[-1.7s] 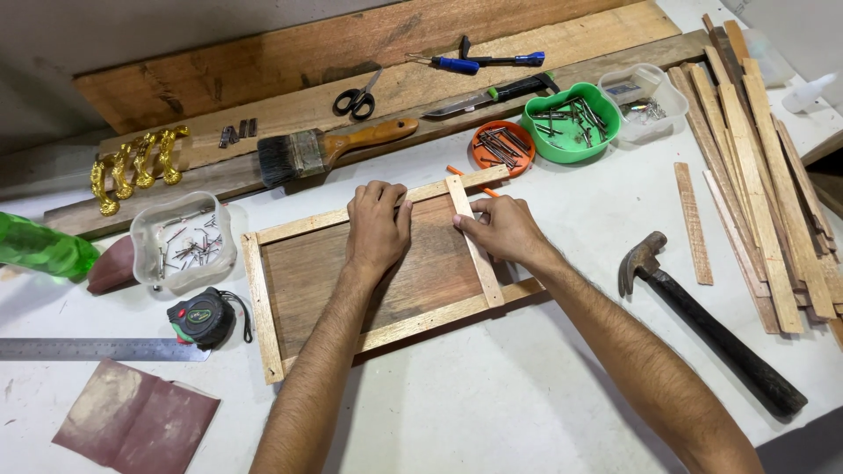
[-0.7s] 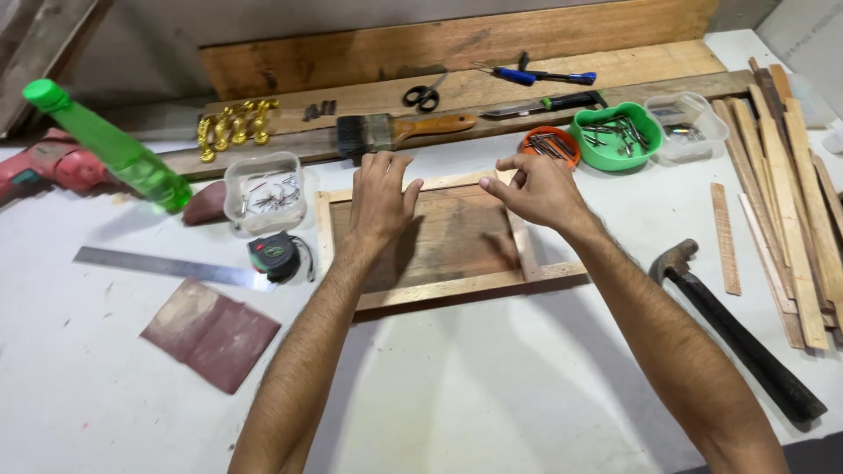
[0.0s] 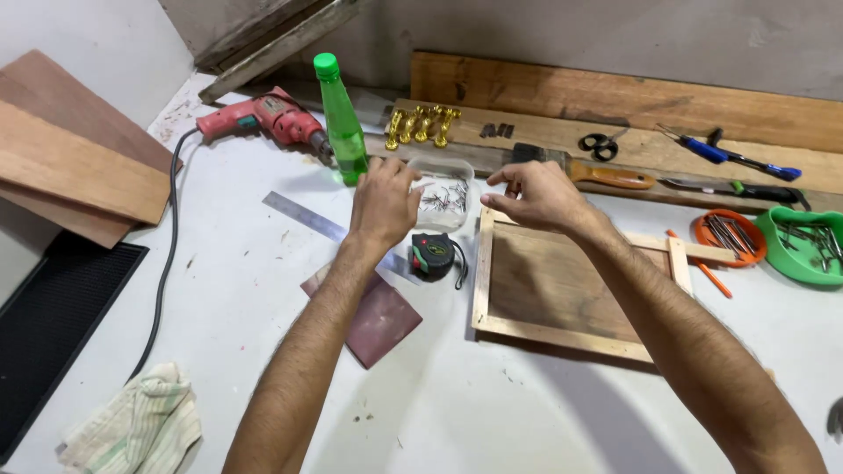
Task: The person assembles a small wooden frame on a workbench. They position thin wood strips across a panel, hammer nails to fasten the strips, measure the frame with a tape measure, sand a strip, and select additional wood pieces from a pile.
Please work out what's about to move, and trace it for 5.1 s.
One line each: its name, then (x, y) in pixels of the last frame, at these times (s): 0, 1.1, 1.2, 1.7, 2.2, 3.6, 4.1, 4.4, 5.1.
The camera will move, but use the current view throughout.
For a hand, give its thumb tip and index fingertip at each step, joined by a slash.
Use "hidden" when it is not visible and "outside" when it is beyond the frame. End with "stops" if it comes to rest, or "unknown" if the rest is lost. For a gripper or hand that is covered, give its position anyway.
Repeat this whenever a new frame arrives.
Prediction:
claw hammer with black handle: (836, 419) (836, 419) (836, 419) (836, 419) (836, 419) outside outside outside (790, 316)
small metal nail: hidden hidden hidden (474, 193) (671, 224) outside (795, 287) (689, 250) (680, 247)
left hand: (422, 193)/(416, 178) (453, 210)/(445, 201) (448, 203)/(444, 195) (474, 195)/(465, 189) (667, 236)/(652, 219) outside (796, 298)/(798, 286) (685, 247)/(686, 241) (679, 245)/(679, 242)
right hand: (485, 199)/(493, 185) (483, 192)/(478, 182) (485, 192)/(480, 182) (515, 192)/(514, 179) (677, 235)/(672, 228) outside outside (828, 313)/(821, 292) (746, 270)/(745, 270)

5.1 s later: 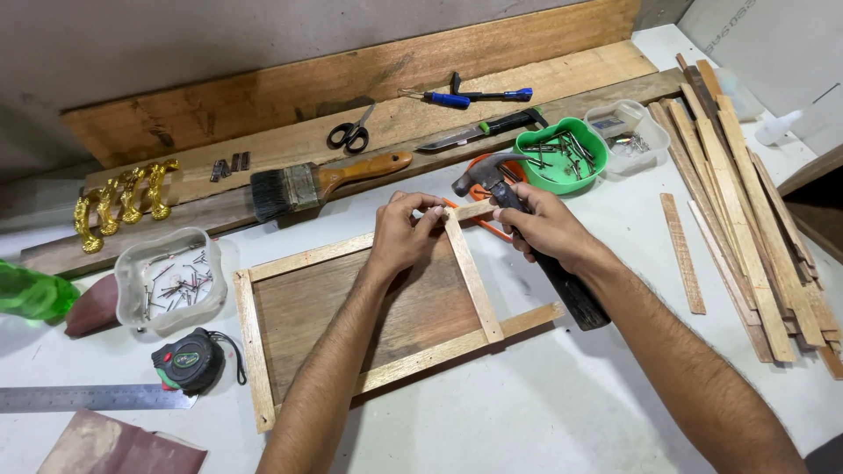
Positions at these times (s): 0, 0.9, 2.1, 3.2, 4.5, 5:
claw hammer with black handle: (540, 244) (501, 245) (519, 224) (519, 246) (521, 231) (522, 234)
left hand: (441, 210)/(442, 206) (435, 210)/(434, 210) (443, 218)/(438, 216) (442, 218)/(436, 217) stops
right hand: (495, 214)/(497, 212) (453, 237)/(474, 209) (479, 203)/(478, 175) (482, 227)/(481, 197) (485, 208)/(482, 172) (487, 209)/(485, 176)

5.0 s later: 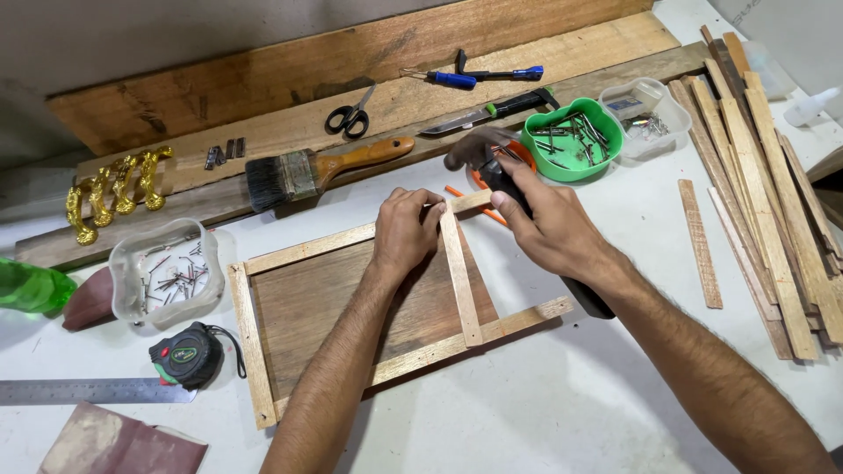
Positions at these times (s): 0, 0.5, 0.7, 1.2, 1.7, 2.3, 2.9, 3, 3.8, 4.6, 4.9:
claw hammer with black handle: (533, 221) (529, 239) (522, 226) (511, 251) (514, 252) (518, 248) (525, 246) (529, 241) (540, 228) (575, 240) (612, 257)
left hand: (444, 206)/(438, 205) (443, 206)/(437, 205) (443, 207)/(437, 205) (442, 205)/(434, 203) (444, 207)/(436, 206) (460, 228)/(430, 196) stops
right hand: (497, 195)/(495, 159) (486, 214)/(484, 184) (489, 196)/(490, 160) (450, 260)/(482, 197) (464, 264)/(490, 213) (466, 248)/(491, 190) (481, 215)/(486, 203) (489, 210)/(491, 200) (497, 196)/(497, 186) (546, 215)/(546, 190) (583, 230)/(587, 214)

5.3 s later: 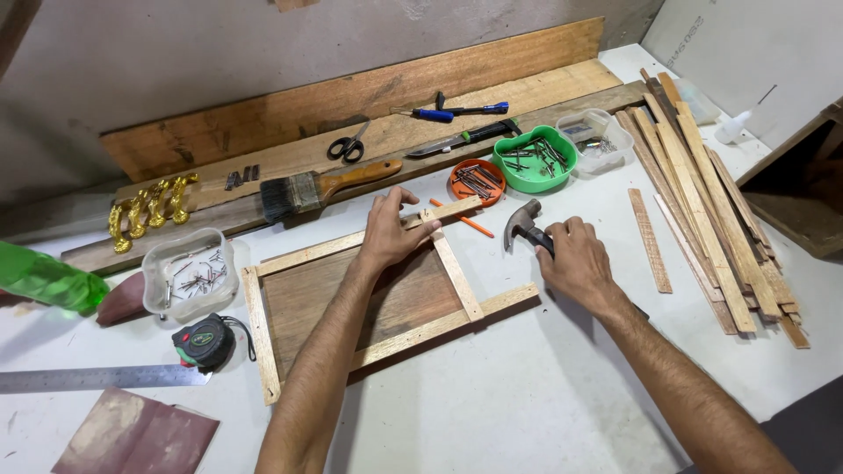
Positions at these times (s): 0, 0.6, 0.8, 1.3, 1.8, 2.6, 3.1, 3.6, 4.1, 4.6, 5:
short wooden strip: (453, 266) (440, 278) (440, 278) (439, 266) (440, 263) (441, 261) (440, 264) stops
left hand: (438, 225)/(415, 204) (277, 291)/(253, 283) (264, 326)/(233, 317) (272, 331)/(241, 322) (273, 328)/(239, 317) (411, 352)/(391, 340) stops
right hand: (541, 251)/(552, 238) (404, 298)/(402, 270) (403, 286)/(401, 256) (438, 274)/(448, 240) (438, 273)/(448, 237) (437, 271)/(452, 241) (438, 271)/(450, 246) (440, 270)/(452, 247) stops

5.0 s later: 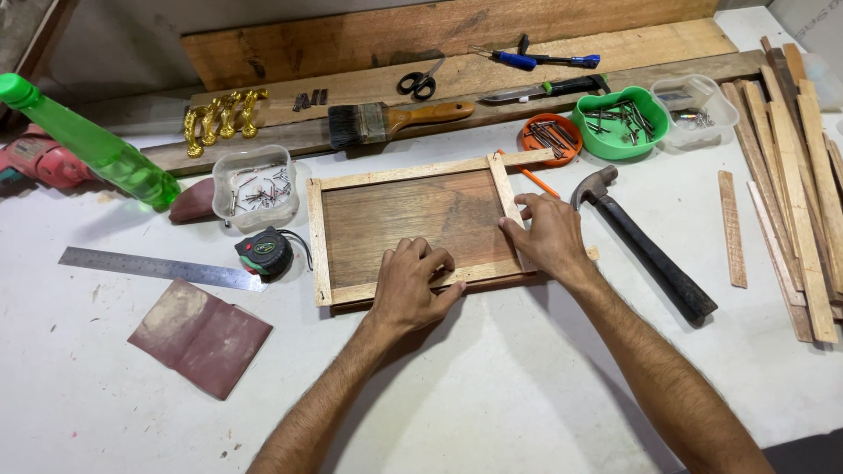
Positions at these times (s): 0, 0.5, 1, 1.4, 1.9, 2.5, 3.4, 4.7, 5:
long metal nail: hidden hidden hidden hidden hidden hidden hidden (364, 199) (419, 178)
left hand: (461, 287)/(446, 272) (341, 234)/(314, 224) (332, 236)/(316, 220) (371, 235)/(355, 219) (455, 214)/(447, 201) (558, 125)/(554, 115) (593, 131)/(592, 107) (360, 189)/(346, 166) (397, 170)/(398, 155)
right hand: (503, 222)/(518, 202) (503, 219)/(517, 198) (506, 218)/(520, 197) (504, 218)/(519, 196) (545, 185)/(567, 169) (656, 110)/(653, 101) (646, 115)/(658, 123) (381, 199)/(391, 227) (447, 171)/(440, 195)

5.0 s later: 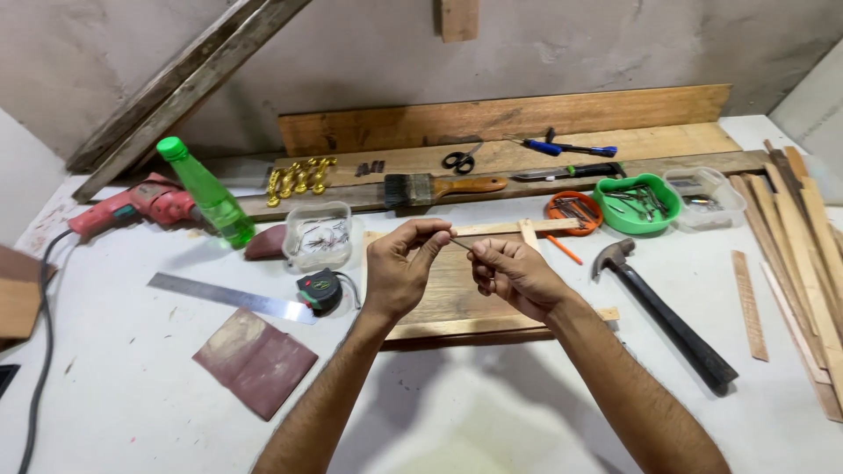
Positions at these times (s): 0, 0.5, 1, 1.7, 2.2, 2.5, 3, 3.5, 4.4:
long metal nail: (462, 245) (612, 229) (655, 208) hidden hidden hidden hidden hidden hidden
left hand: (447, 237)/(449, 225) (601, 225)/(599, 216) (640, 206)/(640, 201) (618, 197)/(618, 185) (523, 199)/(506, 196) (430, 226)/(414, 215) (286, 235)/(269, 235) (285, 239)/(285, 234) (286, 239)/(290, 232)
right hand: (485, 241)/(478, 260) (630, 237)/(625, 245) (671, 209)/(668, 214) (635, 209)/(640, 199) (531, 224)/(539, 222) (451, 230)/(460, 226) (338, 236)/(347, 230) (333, 234)/(334, 229) (331, 234)/(331, 225)

